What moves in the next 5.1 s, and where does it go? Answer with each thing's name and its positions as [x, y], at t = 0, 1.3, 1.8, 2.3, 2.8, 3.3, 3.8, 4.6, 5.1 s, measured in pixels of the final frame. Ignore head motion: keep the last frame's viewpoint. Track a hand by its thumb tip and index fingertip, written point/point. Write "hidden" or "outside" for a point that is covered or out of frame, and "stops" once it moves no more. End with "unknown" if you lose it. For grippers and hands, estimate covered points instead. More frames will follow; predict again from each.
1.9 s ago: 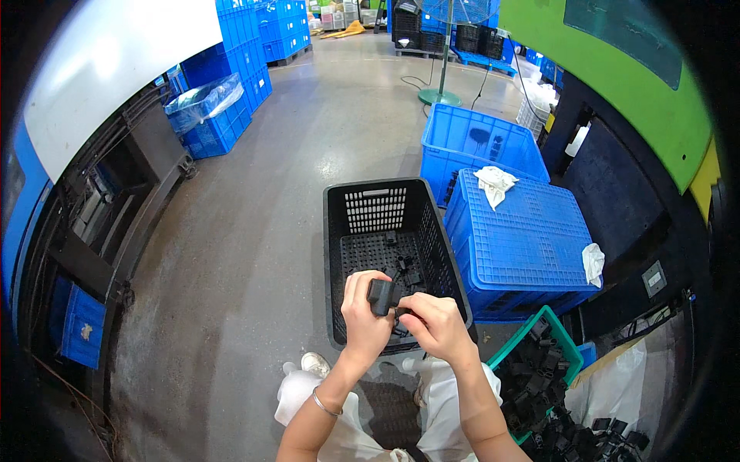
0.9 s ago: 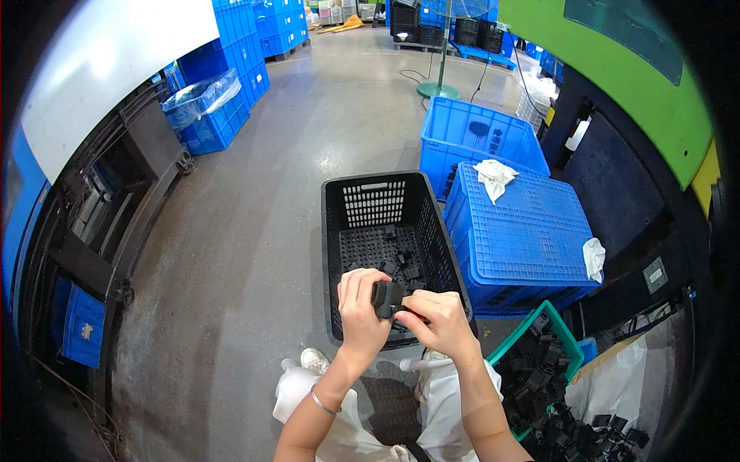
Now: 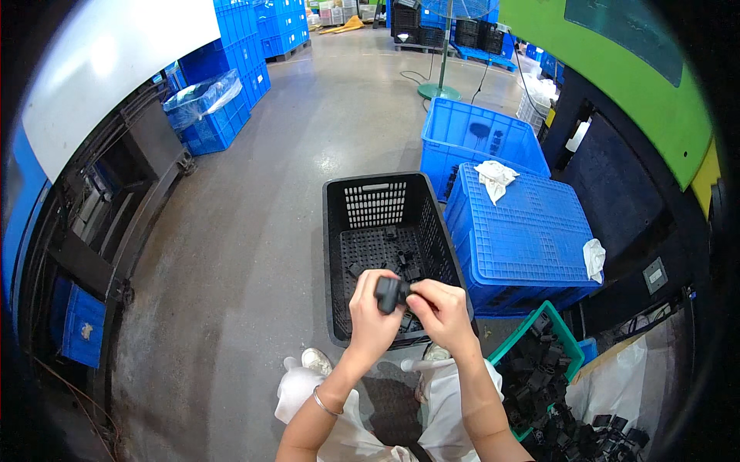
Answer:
black plastic part: [391, 293] [382, 321] hidden hidden hidden hidden hidden hidden hidden
black plastic part: hidden hidden [539, 320] [409, 292] [361, 294] [373, 299] [382, 304] [381, 310] [377, 312]
red and black utility knife: hidden [544, 358] [520, 351] [478, 337] [404, 309] [402, 311] [405, 323] stops
left hand: [395, 300]/[390, 279] [376, 325]/[371, 319] [394, 332]/[392, 323] [436, 310]/[421, 279] [358, 283]/[362, 263] [378, 305]/[375, 283] [386, 312]/[382, 289] [392, 315]/[383, 294] [393, 315]/[382, 296]
right hand: [404, 298]/[408, 292] [527, 343]/[537, 333] [535, 328]/[545, 315] [407, 315]/[426, 275] [371, 327]/[383, 283] [397, 315]/[400, 308] [389, 327]/[399, 320] [384, 332]/[400, 329] [384, 332]/[396, 328]

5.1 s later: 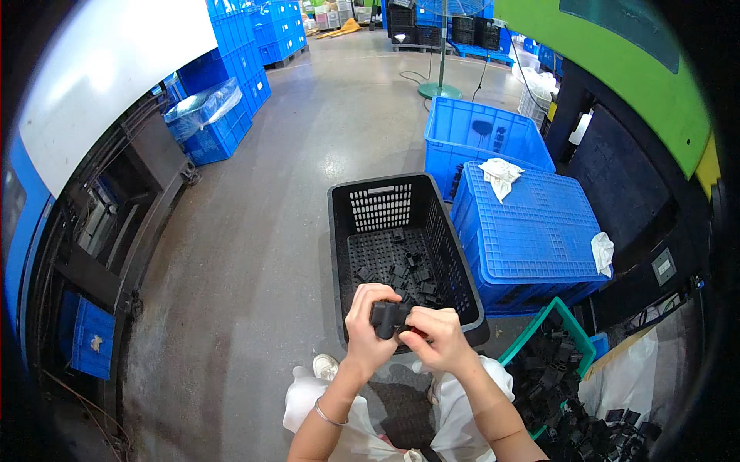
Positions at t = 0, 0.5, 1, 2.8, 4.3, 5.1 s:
black plastic part: [388, 318] [394, 314] [398, 319] [415, 313] [386, 296] [407, 298]
red and black utility knife: [416, 331] [423, 331] [426, 334] [561, 401] [433, 320] [459, 319]
left hand: [404, 320]/[393, 301] [403, 317]/[395, 299] [409, 321]/[400, 301] [403, 302]/[426, 280] [395, 311]/[383, 284] [409, 303]/[405, 282]
right hand: [395, 337]/[408, 332] [403, 335]/[415, 330] [403, 340]/[415, 335] [535, 385]/[549, 367] [420, 299]/[421, 293] [472, 296]/[457, 297]

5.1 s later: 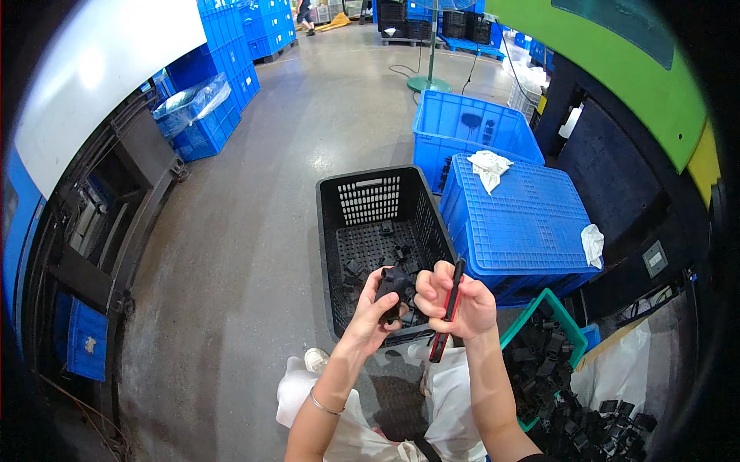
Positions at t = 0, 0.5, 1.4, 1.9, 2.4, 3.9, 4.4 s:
black plastic part: [395, 290] [375, 293] [380, 308] [378, 307] [382, 309] [380, 312] [384, 307]
red and black utility knife: [447, 310] [432, 314] [408, 320] [407, 321] [410, 320] [411, 325] hidden
left hand: [397, 294]/[393, 274] [396, 305]/[387, 279] [381, 314]/[379, 293] [383, 311]/[377, 291] stops
right hand: [460, 286]/[445, 288] [410, 290]/[407, 285] [394, 326]/[397, 315] [391, 326]/[396, 315] [389, 327]/[400, 318] [386, 336]/[397, 321] [401, 312]/[403, 324]

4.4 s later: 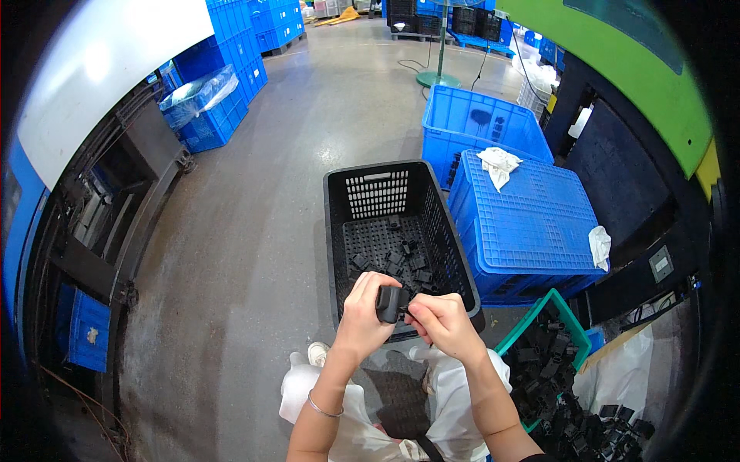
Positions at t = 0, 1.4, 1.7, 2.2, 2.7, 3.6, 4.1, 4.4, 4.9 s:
black plastic part: [392, 304] [397, 307] [395, 304] [398, 303] [394, 302] [382, 291] [392, 281] [384, 302] [423, 316]
red and black utility knife: hidden hidden hidden hidden hidden hidden hidden [502, 328] [565, 354]
left hand: [394, 307]/[391, 287] [399, 308]/[396, 292] [400, 307]/[394, 289] [404, 307]/[399, 288] [397, 307]/[392, 288] [385, 301]/[373, 258] [399, 294]/[386, 264] [388, 312]/[379, 283] [422, 325]/[425, 306]
right hand: [410, 309]/[411, 321] [411, 313]/[414, 315] [410, 313]/[412, 316] [414, 309]/[416, 320] [408, 314]/[411, 314] [421, 287]/[412, 281] [431, 285]/[431, 285] [494, 332]/[499, 322] [526, 362]/[530, 346]

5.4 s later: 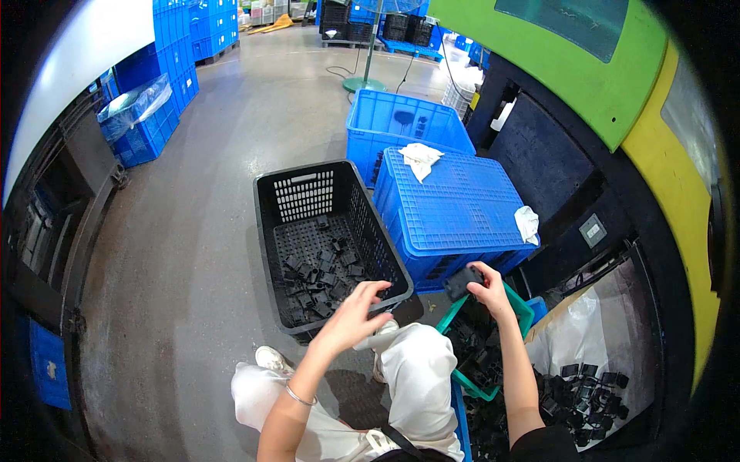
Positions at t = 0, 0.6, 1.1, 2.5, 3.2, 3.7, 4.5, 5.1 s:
black plastic part: [462, 283] [331, 269] [336, 285] [335, 289] [340, 291] [340, 295] [313, 291] hidden
red and black utility knife: [471, 320] [378, 307] [362, 292] [358, 299] [364, 300] [364, 301] [491, 312] hidden
left hand: [388, 319]/[386, 285] [353, 281]/[321, 250] [340, 290]/[334, 269] [339, 293]/[332, 274] [341, 294]/[337, 276] [343, 298]/[339, 279] [318, 303]/[301, 276] [389, 305]/[384, 274]
right hand: [462, 293]/[464, 272] [353, 261]/[341, 262] [351, 298]/[352, 289] [346, 306]/[353, 297] [349, 306]/[361, 301] [350, 307]/[362, 303] [454, 290]/[460, 286] [463, 291]/[467, 271]

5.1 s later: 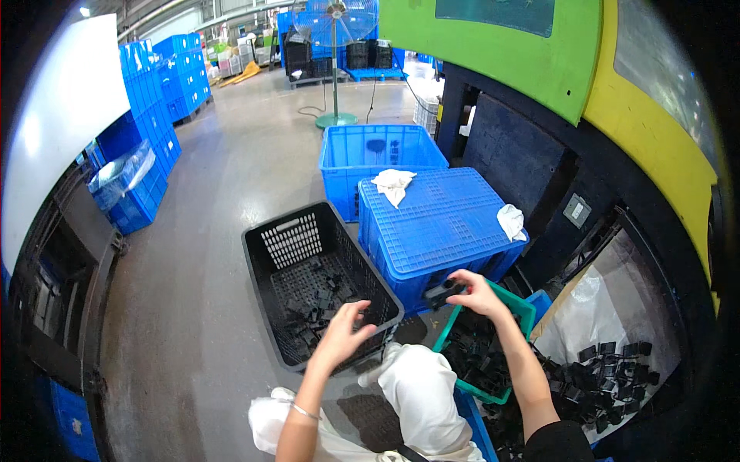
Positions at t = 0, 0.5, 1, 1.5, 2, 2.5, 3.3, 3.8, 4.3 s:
black plastic part: [443, 293] [301, 316] [305, 326] [317, 329] stops
red and black utility knife: hidden hidden [326, 323] [341, 324] stops
left hand: [375, 330]/[366, 301] [307, 313]/[282, 295] [309, 319]/[302, 306] [325, 324]/[318, 308] stops
right hand: [449, 303]/[449, 282] [312, 304]/[309, 301] [315, 330]/[316, 319] [326, 331]/[331, 323] [328, 333]/[329, 324] [329, 335]/[331, 326] stops

